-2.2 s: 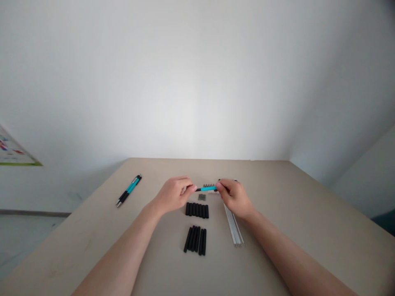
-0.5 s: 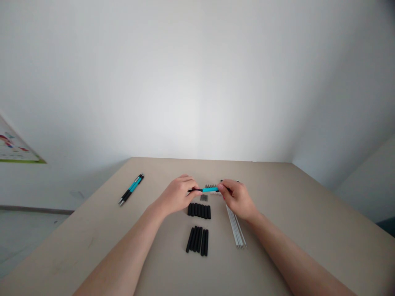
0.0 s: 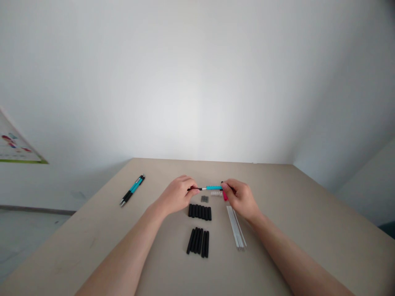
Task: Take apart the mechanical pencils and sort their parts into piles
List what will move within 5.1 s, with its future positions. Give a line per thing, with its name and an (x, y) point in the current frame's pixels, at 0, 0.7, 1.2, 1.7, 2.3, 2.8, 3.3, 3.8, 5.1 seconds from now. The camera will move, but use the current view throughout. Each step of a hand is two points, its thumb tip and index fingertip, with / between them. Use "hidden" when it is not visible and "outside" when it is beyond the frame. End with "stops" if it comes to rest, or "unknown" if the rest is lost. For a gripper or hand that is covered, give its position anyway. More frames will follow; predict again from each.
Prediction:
black pen tube: (194, 188) (193, 179) (186, 171) (193, 176) (188, 197) (185, 234) (186, 239) stops
thin white pen refill: (204, 188) (206, 183) (206, 178) (206, 183) (217, 179) (219, 179) (218, 178) (217, 178) (212, 184)
small metal spring: hidden hidden hidden hidden (215, 173) (217, 174) (215, 173) (215, 173) (184, 184)
left hand: (197, 189)/(196, 193) (197, 182)/(194, 181) (191, 173)/(188, 173) (197, 180)/(196, 179) (191, 201)/(186, 202) (188, 239)/(176, 241) (186, 240)/(178, 246) (190, 226)/(187, 232) (196, 185)/(196, 186)
right hand: (223, 185)/(229, 197) (223, 185)/(217, 187) (218, 185)/(220, 194) (217, 192)/(212, 191) (220, 189)/(215, 188) (220, 188)/(216, 188) (220, 188)/(216, 189) (219, 189)/(215, 191) (217, 188)/(211, 188)

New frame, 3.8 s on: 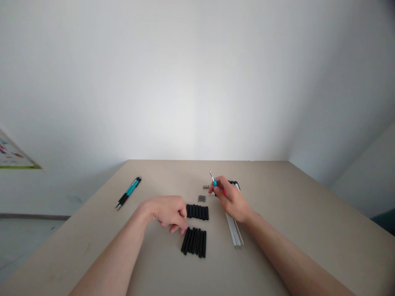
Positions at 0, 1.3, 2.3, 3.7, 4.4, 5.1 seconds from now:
teal pen barrel with black end: (216, 184) (220, 189) (221, 190) (221, 190) (220, 190) (217, 192)
thin white pen refill: (213, 178) (208, 183) (209, 184) (208, 184) (208, 183) (204, 187)
small metal spring: (210, 173) (181, 185) (192, 198) (197, 199) stops
left hand: (186, 227)/(183, 233) (192, 185)/(192, 186) (188, 198)/(189, 200) (195, 199)/(194, 200) (195, 197)/(196, 199) (197, 184)/(197, 188)

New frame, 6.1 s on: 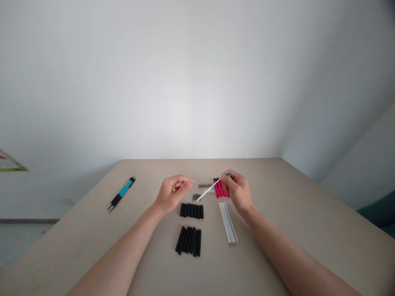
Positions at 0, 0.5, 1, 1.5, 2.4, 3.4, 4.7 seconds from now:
teal pen barrel with black end: (229, 175) (222, 194) (222, 193) (218, 200) (221, 208) (222, 194) (199, 185)
thin white pen refill: (209, 190) (218, 225) (217, 221) (218, 225) (221, 229) (224, 225) (224, 225)
left hand: (191, 185)/(194, 186) (189, 183)/(190, 189) (188, 184)/(190, 192) (189, 184)/(190, 194) (189, 185)/(188, 196) (191, 188)/(190, 196) (194, 187)/(195, 184)
right hand: (221, 177)/(223, 184) (220, 200)/(224, 202) (217, 198)/(218, 201) (213, 212)/(212, 209) (222, 222)/(218, 222) (213, 188)/(212, 198) (207, 193)/(205, 195)

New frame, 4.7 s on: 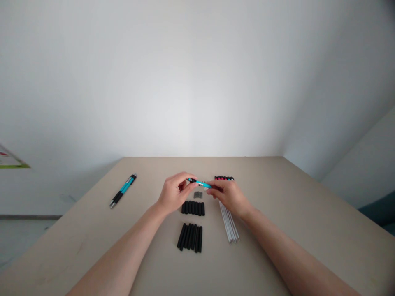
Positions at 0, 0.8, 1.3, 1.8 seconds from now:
teal pen barrel with black end: (200, 183) (192, 173) stops
left hand: (196, 185)/(196, 181) (187, 177)/(188, 174) stops
right hand: (209, 190)/(206, 193) (214, 179)/(211, 178) (205, 184)/(202, 185) (203, 187)/(201, 187)

